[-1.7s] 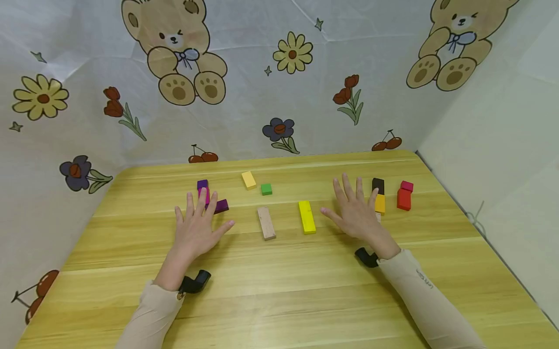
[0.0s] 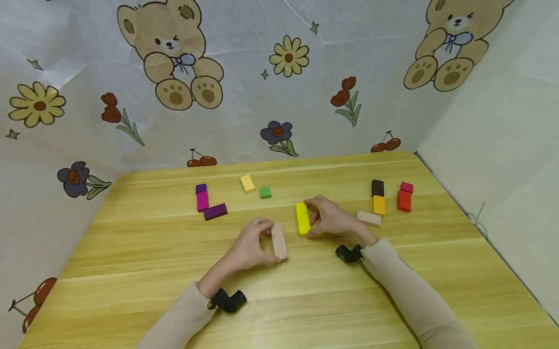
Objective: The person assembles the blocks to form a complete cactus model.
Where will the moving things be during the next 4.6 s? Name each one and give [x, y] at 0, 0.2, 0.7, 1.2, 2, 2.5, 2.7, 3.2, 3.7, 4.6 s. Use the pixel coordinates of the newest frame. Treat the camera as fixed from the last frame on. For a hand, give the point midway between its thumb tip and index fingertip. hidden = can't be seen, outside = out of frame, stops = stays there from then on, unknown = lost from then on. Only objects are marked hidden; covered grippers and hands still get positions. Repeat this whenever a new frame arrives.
long natural wood block: [279, 241] [283, 252] [289, 269] stops
long bright yellow block: [303, 218] [299, 219] [291, 223] [284, 231] stops
small green block: [266, 192] [266, 192] [266, 192] [266, 192] [266, 192] [266, 192] [266, 192] [266, 192] [265, 192] [278, 202]
left hand: [280, 243] [285, 253] [290, 271] [292, 274] [291, 273] [291, 267] [291, 259] [291, 257] unknown
right hand: [308, 219] [304, 219] [297, 222] [289, 228] [289, 231] [289, 226] [289, 213] [275, 187] [269, 192] [283, 202]

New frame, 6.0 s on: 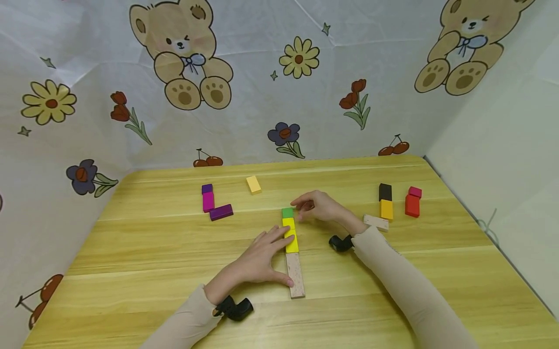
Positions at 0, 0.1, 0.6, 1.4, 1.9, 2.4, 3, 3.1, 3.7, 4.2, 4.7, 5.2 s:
short natural wood block: [376, 222] [376, 222] [376, 222] [376, 222] [376, 223] [375, 224] [342, 219] [335, 219] [309, 222] stops
right hand: [299, 212] [303, 212] [355, 212] [391, 225] [389, 227] [389, 227] [357, 222] [349, 221] [322, 223] stops

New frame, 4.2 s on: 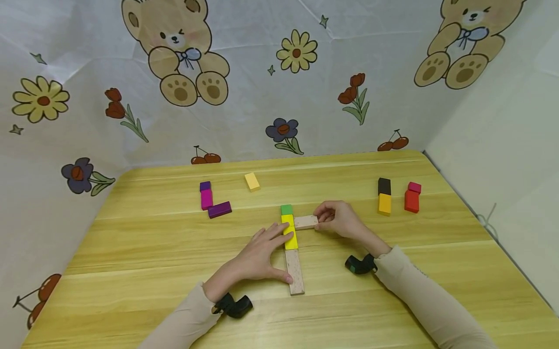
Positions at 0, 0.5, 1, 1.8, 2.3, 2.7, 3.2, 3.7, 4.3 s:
orange block: [384, 204] [384, 204] [384, 204] [384, 204] [385, 204] [379, 205] [374, 204] [369, 204] [326, 199]
right hand: [319, 223] [319, 225] [323, 223] [385, 200] [386, 204] [386, 206] [383, 206] [376, 205] [334, 200]

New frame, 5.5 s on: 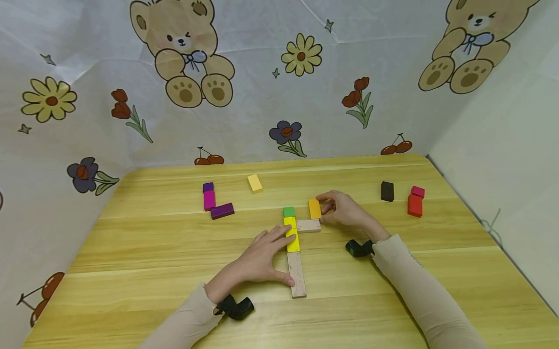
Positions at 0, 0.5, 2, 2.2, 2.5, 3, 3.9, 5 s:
black block: [387, 191] [387, 191] [386, 191] [380, 191] [376, 192] [373, 191] [323, 184] [311, 191]
right hand: [322, 210] [322, 210] [391, 188] [387, 190] [384, 191] [381, 192] [330, 184] [319, 191]

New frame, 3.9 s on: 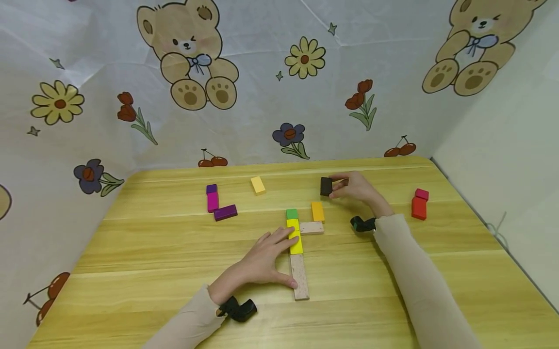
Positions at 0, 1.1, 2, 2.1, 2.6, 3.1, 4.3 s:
black block: [326, 186] [314, 193] stops
right hand: [334, 186] [322, 193] [320, 190] [321, 188] [324, 205] [319, 214] unknown

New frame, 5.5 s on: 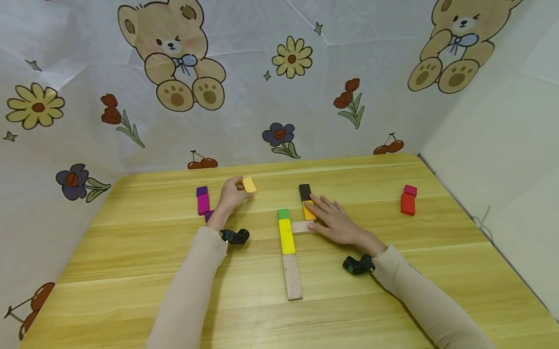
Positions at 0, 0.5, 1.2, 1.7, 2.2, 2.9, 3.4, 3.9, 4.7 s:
pale yellow block: [249, 185] [250, 185] [269, 186] [281, 194] [281, 198] stops
left hand: [250, 185] [249, 186] [270, 186] [281, 195] [282, 198] [283, 200] [282, 200] [282, 197] [294, 246]

